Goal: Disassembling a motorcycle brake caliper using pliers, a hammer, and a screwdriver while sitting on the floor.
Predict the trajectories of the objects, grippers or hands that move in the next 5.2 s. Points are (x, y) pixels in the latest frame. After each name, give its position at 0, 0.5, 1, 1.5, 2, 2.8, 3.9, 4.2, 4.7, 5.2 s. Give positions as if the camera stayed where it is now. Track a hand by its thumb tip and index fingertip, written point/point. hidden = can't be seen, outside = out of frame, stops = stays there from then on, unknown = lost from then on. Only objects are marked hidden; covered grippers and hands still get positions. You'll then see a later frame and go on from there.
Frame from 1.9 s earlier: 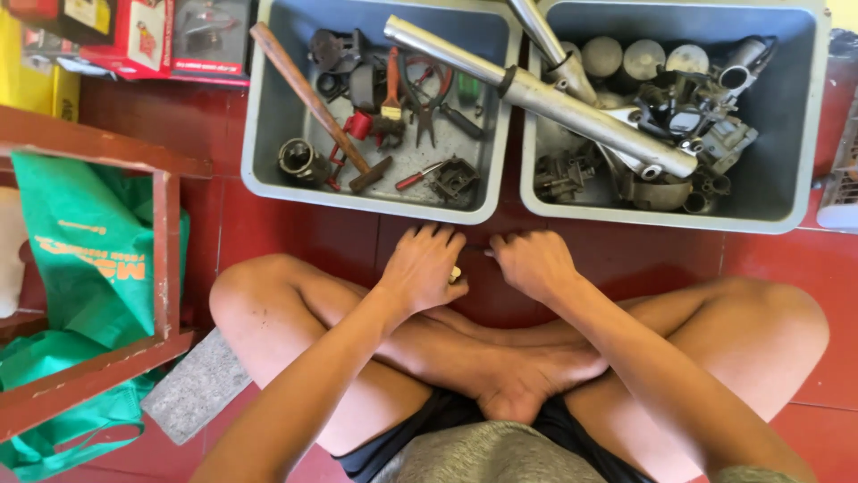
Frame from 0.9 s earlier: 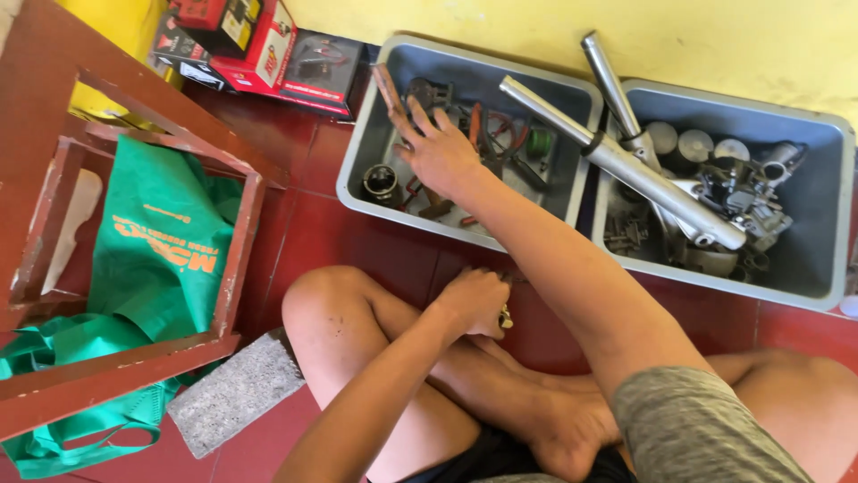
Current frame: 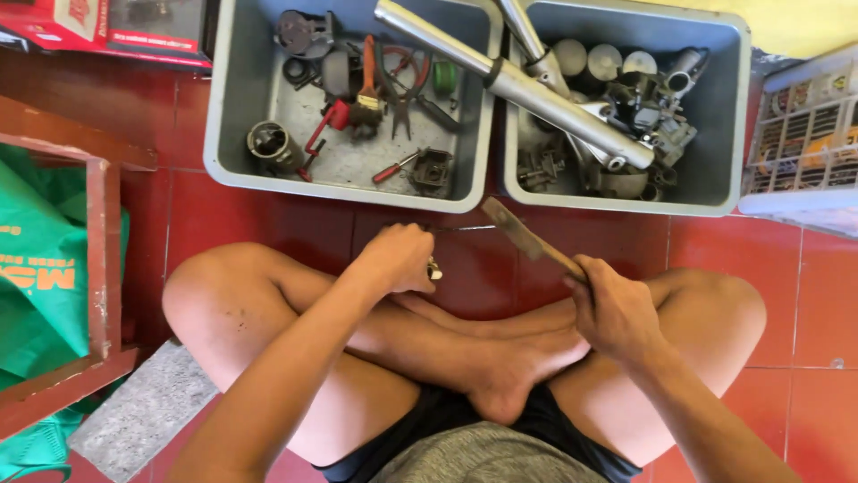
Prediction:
wooden-handled hammer: (550, 255) (557, 266) (556, 272) (557, 264) (557, 261) (482, 212) (444, 167) stops
gold brake caliper with black pads: (428, 263) (435, 267) (443, 264) (445, 262) (444, 267) (439, 279) (640, 301) (632, 356) (647, 379) (502, 337)
steel wrench: (469, 228) (469, 228) (469, 228) (469, 228) (469, 228) (469, 228) (609, 293) (593, 315) (629, 333) (557, 329)
left hand: (425, 290)/(414, 260) (439, 293)/(432, 240) (447, 291)/(437, 239) (447, 289)/(438, 244) (444, 291)/(436, 255) (439, 296)/(446, 240) (571, 310)/(679, 278) (684, 407)/(644, 258) (686, 433)/(657, 298) (523, 377)/(501, 292)
right hand: (573, 287)/(574, 258) (591, 296)/(595, 283) (591, 300)/(595, 282) (600, 301)/(605, 287) (600, 300)/(602, 290) (529, 252)/(525, 218) (677, 371)/(678, 332) (671, 399)/(671, 361) (703, 396)/(718, 366) (588, 371)/(582, 340)

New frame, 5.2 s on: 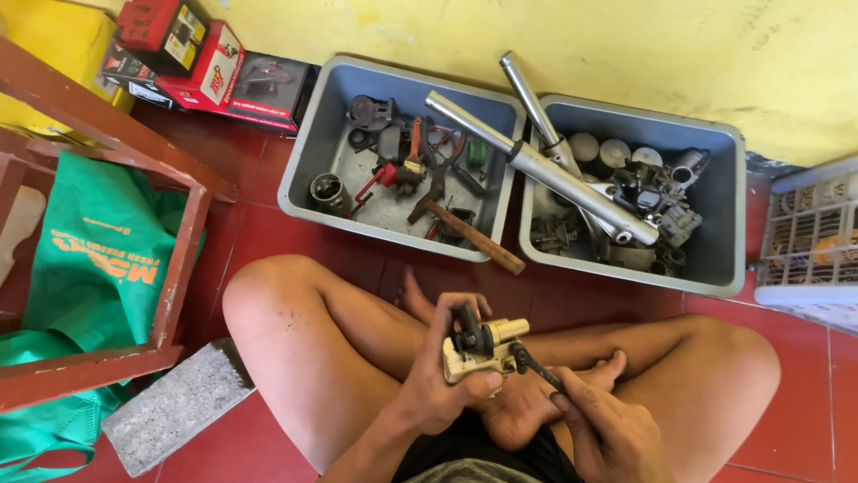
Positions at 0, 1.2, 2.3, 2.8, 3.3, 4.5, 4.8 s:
gold brake caliper with black pads: (480, 346) (357, 215) (416, 238) (439, 234) (390, 252) (404, 266) (407, 269)
orange-handled paintbrush: (414, 149) (404, 135) (448, 278) (480, 254) (503, 239) (462, 282) (456, 277)
left hand: (493, 380)/(485, 310) (326, 211)/(345, 179) (367, 224)/(392, 205) (405, 239)/(408, 214) (360, 241)/(400, 214) (382, 252)/(410, 216) (388, 257)/(416, 222)
right hand: (564, 404)/(559, 373) (401, 151)/(424, 126) (432, 280)/(428, 269) (475, 238)/(465, 220) (512, 234)/(506, 231) (442, 291)/(435, 271) (439, 286)/(437, 285)

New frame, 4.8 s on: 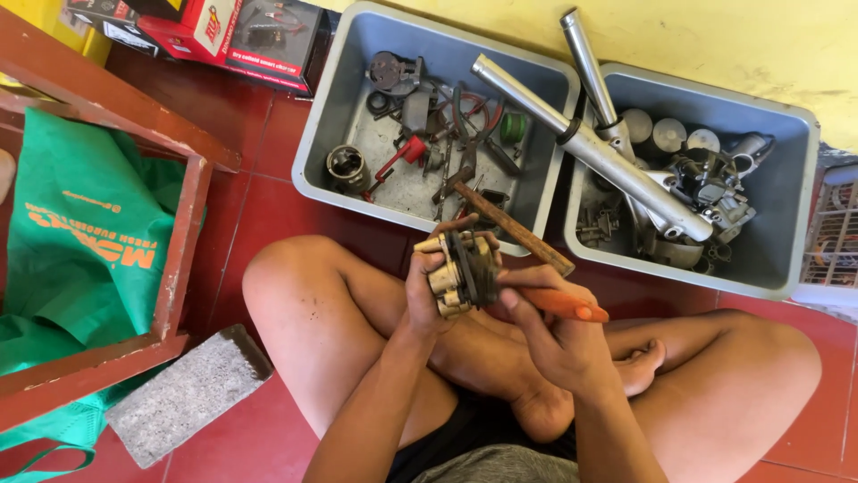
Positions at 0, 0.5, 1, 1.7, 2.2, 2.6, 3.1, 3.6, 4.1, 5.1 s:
gold brake caliper with black pads: (459, 270) (453, 270) (439, 250) (438, 255) (457, 260) (472, 276) (475, 276) (473, 275) (484, 276) (456, 335)
orange-handled paintbrush: (543, 299) (513, 305) (521, 308) (516, 319) (536, 310) (537, 323) (532, 316) (535, 315) (553, 296) (675, 397)
left hand: (439, 256)/(470, 217) (430, 253)/(454, 220) (403, 228)/(433, 201) (424, 251)/(420, 212) (451, 261)/(446, 221) (440, 283)/(479, 239) (439, 278)/(476, 239) (430, 265)/(473, 230) (451, 263)/(494, 234) (368, 258)/(457, 276)
right hand: (508, 300)/(504, 297) (491, 308)/(513, 325) (495, 298)/(492, 283) (494, 323)/(482, 314) (510, 310)/(506, 299) (494, 313)/(494, 293) (499, 319)/(492, 302) (512, 320)/(509, 309) (515, 290)/(516, 275) (628, 387)/(632, 377)

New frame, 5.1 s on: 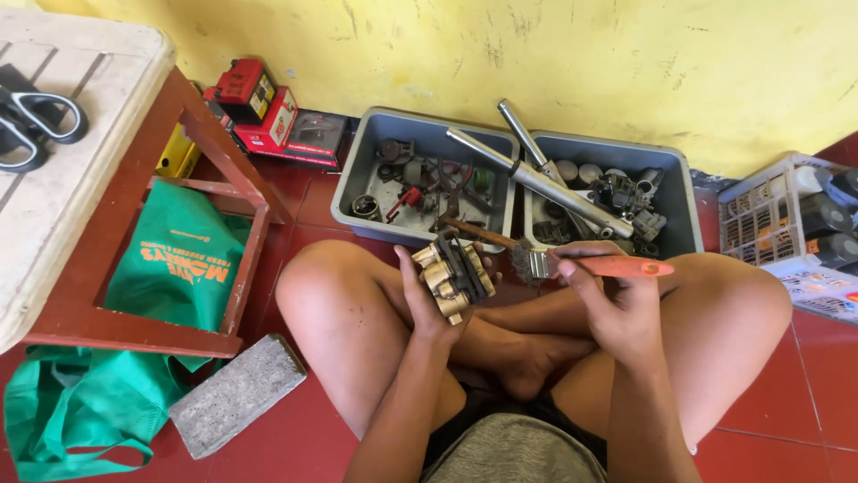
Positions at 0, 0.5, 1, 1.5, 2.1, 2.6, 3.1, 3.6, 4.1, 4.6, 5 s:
gold brake caliper with black pads: (454, 275) (493, 267) (505, 144) (492, 149) (495, 168) (478, 173) (490, 163) (476, 161) (496, 152) (439, 139) (383, 126)
orange-handled paintbrush: (590, 266) (622, 233) (653, 126) (578, 118) (583, 127) (560, 143) (572, 125) (572, 151) (589, 133) (536, 138) (449, 182)
left hand: (391, 227)/(449, 236) (451, 227)/(504, 222) (466, 104)/(514, 112) (458, 124)/(489, 124) (470, 143)/(498, 140) (449, 150)/(472, 144) (470, 140)/(479, 132) (448, 137)/(469, 126) (482, 135)/(493, 127) (403, 122)/(428, 101) (342, 117)/(367, 89)
right hand: (563, 270)/(563, 261) (588, 242)/(589, 225) (620, 140)/(623, 121) (564, 119)/(558, 116) (566, 135)/(564, 135) (539, 148)/(539, 146) (568, 132)/(554, 126) (559, 161)/(552, 156) (589, 161)/(569, 144) (538, 154)/(535, 140) (491, 185)/(490, 175)

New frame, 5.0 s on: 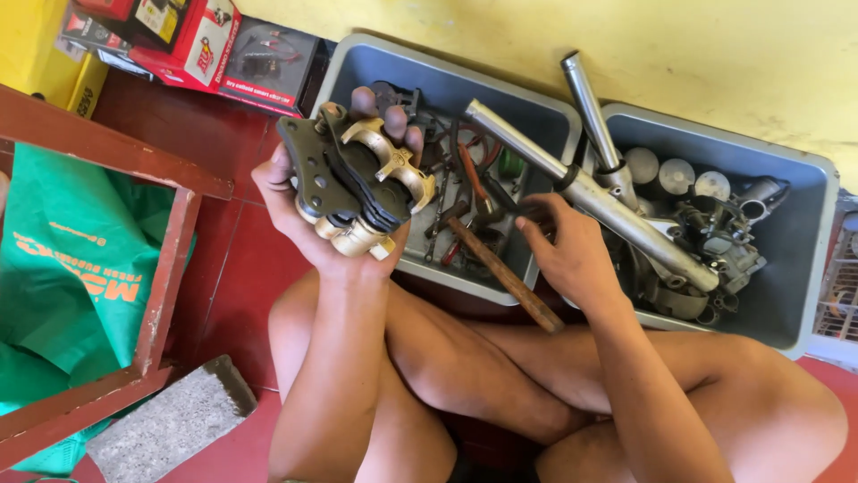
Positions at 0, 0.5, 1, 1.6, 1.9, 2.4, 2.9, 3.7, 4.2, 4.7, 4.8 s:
gold brake caliper with black pads: (355, 180) (335, 180) (332, 176) (334, 176) (337, 177) (367, 190) (479, 209) (558, 256) (555, 257) (561, 265) (558, 265)
long screwdriver with dark handle: (501, 196) hidden hidden hidden hidden (482, 139) (680, 274) (814, 227) (723, 223) (808, 231) (722, 204)
left hand: (282, 154)/(330, 113) (262, 152)/(297, 114) (264, 148)/(293, 104) (268, 152)/(294, 112) (263, 137)/(301, 110) (304, 151)/(351, 91) (426, 157)/(506, 155) (555, 223)/(573, 214) (553, 216)/(576, 219) (564, 230)/(588, 230) (563, 233)/(584, 233)
right hand: (525, 227)/(526, 207) (436, 225)/(429, 209) (488, 197)/(483, 157) (466, 162)/(471, 152) (451, 171)/(467, 165) (498, 156)/(497, 147) (690, 223)/(713, 179) (703, 236)/(695, 239) (626, 239)/(625, 250) (692, 219)/(666, 228) (625, 239)/(615, 258)

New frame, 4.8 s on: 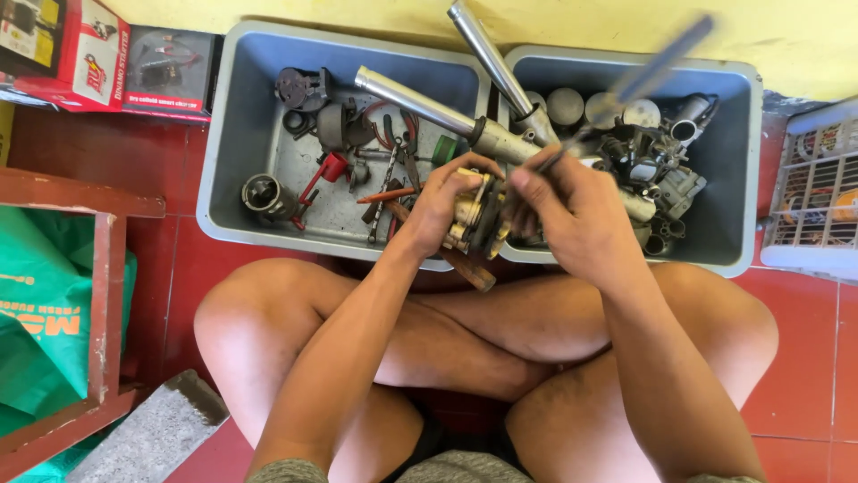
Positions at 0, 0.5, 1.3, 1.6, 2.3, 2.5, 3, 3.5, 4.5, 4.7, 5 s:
gold brake caliper with black pads: (479, 212) (482, 213) (474, 213) (448, 192) (394, 183) (398, 181) (377, 175) (358, 164) (343, 161) (339, 163) (329, 166)
long screwdriver with dark handle: (603, 114) (679, 113) (588, 117) (678, 153) (488, 294) (495, 292) (477, 315) (442, 286) (424, 241) stops
left hand: (476, 178)/(500, 174) (475, 172)/(502, 170) (463, 171)/(486, 170) (410, 152)/(461, 155) (365, 135)/(378, 150) (370, 143)/(380, 147) (352, 135)/(362, 132) (318, 132)/(343, 129) (309, 163)/(294, 121) (302, 149)/(295, 118) (265, 141)/(287, 118)
right hand: (517, 171)/(516, 193) (571, 132)/(552, 151) (514, 175)/(509, 189) (567, 145)/(553, 142) (429, 226)/(418, 219) (422, 224)/(427, 216) (407, 260)/(422, 254) (435, 247)/(391, 210) (425, 251)/(408, 238) (423, 249)/(405, 240) (420, 256)/(404, 251)

